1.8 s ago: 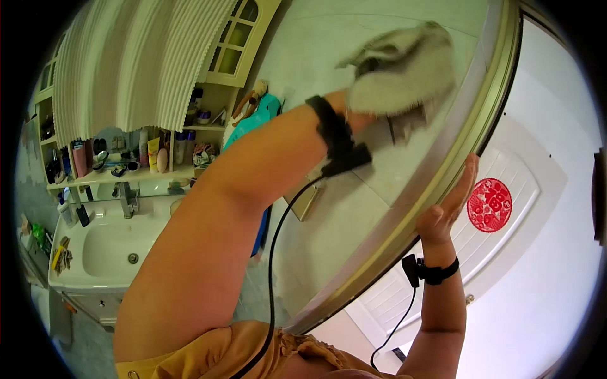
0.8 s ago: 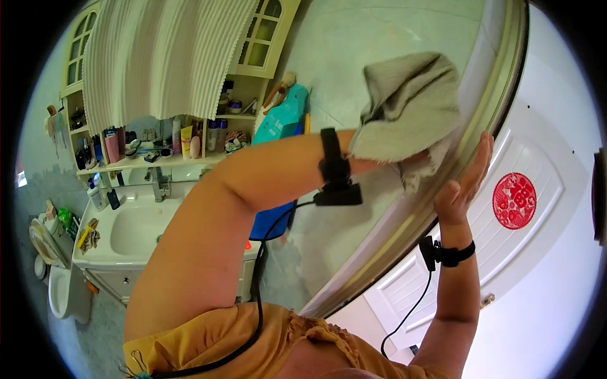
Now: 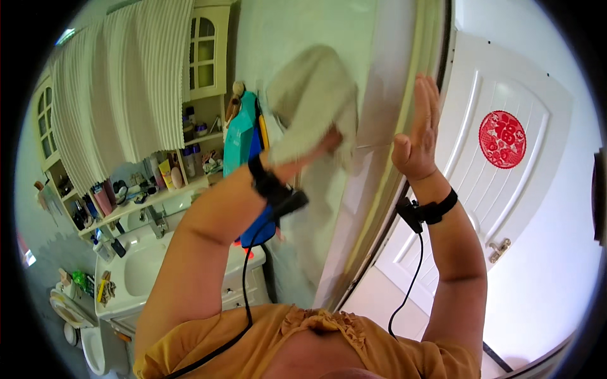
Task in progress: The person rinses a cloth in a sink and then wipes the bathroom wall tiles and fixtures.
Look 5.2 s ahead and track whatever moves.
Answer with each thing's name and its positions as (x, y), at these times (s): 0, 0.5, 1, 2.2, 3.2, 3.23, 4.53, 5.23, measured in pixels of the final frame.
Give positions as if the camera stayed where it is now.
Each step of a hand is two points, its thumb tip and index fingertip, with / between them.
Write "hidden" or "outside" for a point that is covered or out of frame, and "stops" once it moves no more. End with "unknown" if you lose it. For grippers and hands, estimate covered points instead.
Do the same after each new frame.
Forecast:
grey-beige cleaning cloth: (313, 102) (366, 43) (363, 57) (285, 258) (255, 290) (256, 289) (270, 298) (250, 283)
left hand: (345, 119)/(347, 86) (342, 35)/(362, 7) (386, 68)/(412, 48) (288, 262)/(276, 258) (251, 251)/(255, 253) (251, 250)/(255, 253) (157, 250)/(155, 244) (241, 275)/(259, 291)
right hand: (398, 137)/(419, 79) (401, 128)/(421, 77) (389, 138)/(417, 86) (309, 233)/(330, 201) (297, 264)/(306, 233) (293, 267)/(300, 236) (267, 300)/(271, 296) (247, 291)/(252, 272)

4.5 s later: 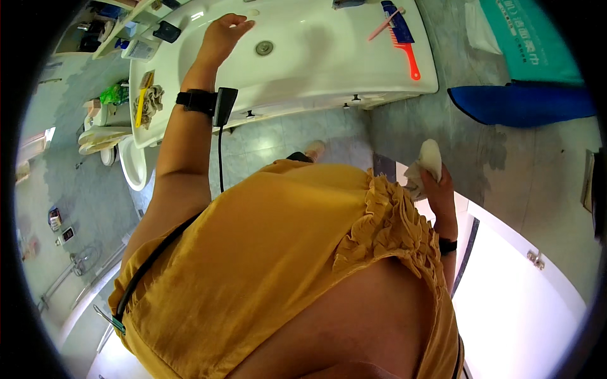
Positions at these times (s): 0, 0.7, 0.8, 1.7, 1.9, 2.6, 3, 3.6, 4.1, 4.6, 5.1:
grey-beige cleaning cloth: (426, 166) (427, 153) (427, 160) (484, 133) (441, 121) (471, 182) (571, 214) hidden hidden hidden hidden
left hand: (251, 27)/(244, 16) (423, 134)/(426, 160) (433, 143)/(442, 166) (485, 139)/(490, 118) (448, 126)/(450, 106) (475, 178)/(477, 183) (547, 246)/(559, 236) unknown
right hand: (424, 169)/(426, 161) (424, 171)/(440, 141) (414, 178)/(441, 143) (559, 255)/(580, 248) (561, 257)/(580, 251) (569, 243)/(573, 232) (556, 313)/(575, 300) unknown

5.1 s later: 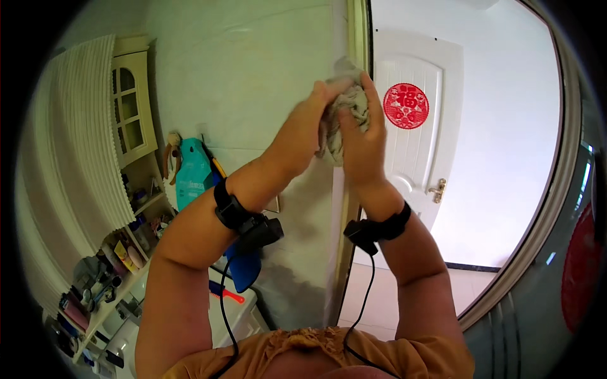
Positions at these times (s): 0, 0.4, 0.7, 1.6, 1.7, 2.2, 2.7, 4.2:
grey-beige cleaning cloth: (345, 109) (339, 60) outside (340, 205) (337, 240) (371, 129) (356, 154) (356, 253)
left hand: (315, 86)/(345, 86) (313, 87)/(299, 59) (313, 89)/(301, 60) (314, 89)/(317, 72) (310, 90)/(311, 68) (331, 126)/(315, 90) (334, 127)/(313, 92) (329, 187)/(313, 151)
right hand: (342, 108)/(361, 77) (318, 74)/(344, 42) outside (322, 228)/(341, 201) (324, 252)/(339, 228) (372, 133)/(390, 108) (350, 167)/(363, 145) (356, 262)/(362, 247)

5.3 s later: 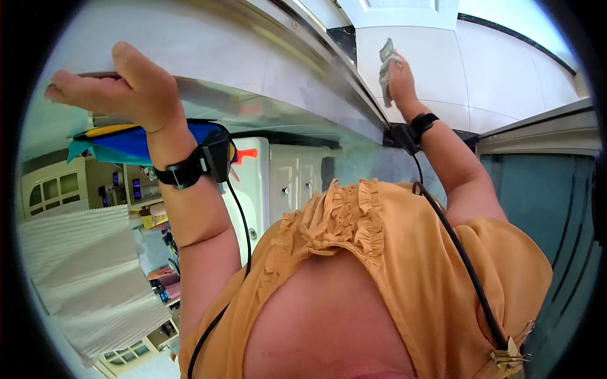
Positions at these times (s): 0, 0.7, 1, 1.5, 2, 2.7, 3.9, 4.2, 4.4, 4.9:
grey-beige cleaning cloth: (387, 68) (366, 107) (365, 110) (307, 31) (321, 63) hidden hidden hidden hidden hidden
left hand: (126, 47)/(66, 71) (121, 50)/(63, 70) (127, 56)/(75, 67) (117, 52)/(63, 71) (254, 72)/(149, 34) unknown
right hand: (388, 63)/(385, 60) (368, 102)/(369, 94) (363, 97)/(359, 100) (319, 50)/(306, 19) (331, 54)/(320, 26) (98, 85)/(50, 106) unknown

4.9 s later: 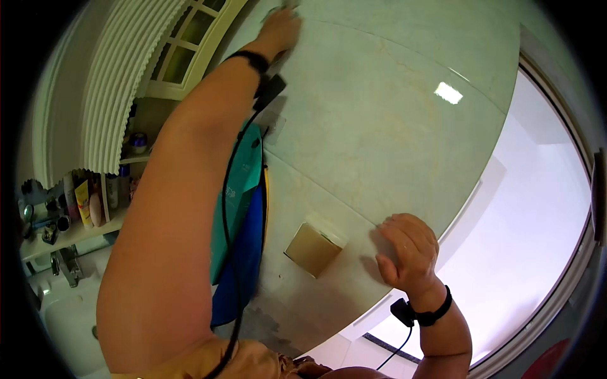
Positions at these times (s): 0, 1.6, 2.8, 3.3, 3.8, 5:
grey-beige cleaning cloth: (285, 9) (286, 191) (340, 326) (266, 277) outside outside
left hand: (297, 22)/(294, 22) (291, 214)/(293, 187) (315, 333)/(333, 327) (280, 299)/(280, 279) (305, 367)/(311, 374) outside
right hand: (376, 250)/(386, 231) (394, 255)/(399, 223) unknown

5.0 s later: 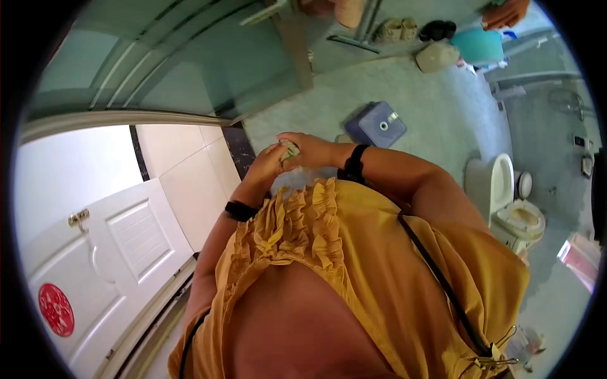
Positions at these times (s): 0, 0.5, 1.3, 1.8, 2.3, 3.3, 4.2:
grey-beige cleaning cloth: (288, 150) (343, 156) (406, 117) (426, 117) (402, 44) hidden hidden
left hand: (295, 154)/(296, 150) (323, 139)/(319, 144) (316, 86)/(316, 93) (312, 90)/(312, 96) (322, 55)/(319, 56) unknown
right hand: (286, 162)/(281, 141) (341, 156)/(336, 145) (410, 124)/(408, 117) (429, 119)/(427, 112) (411, 45)/(405, 44) unknown

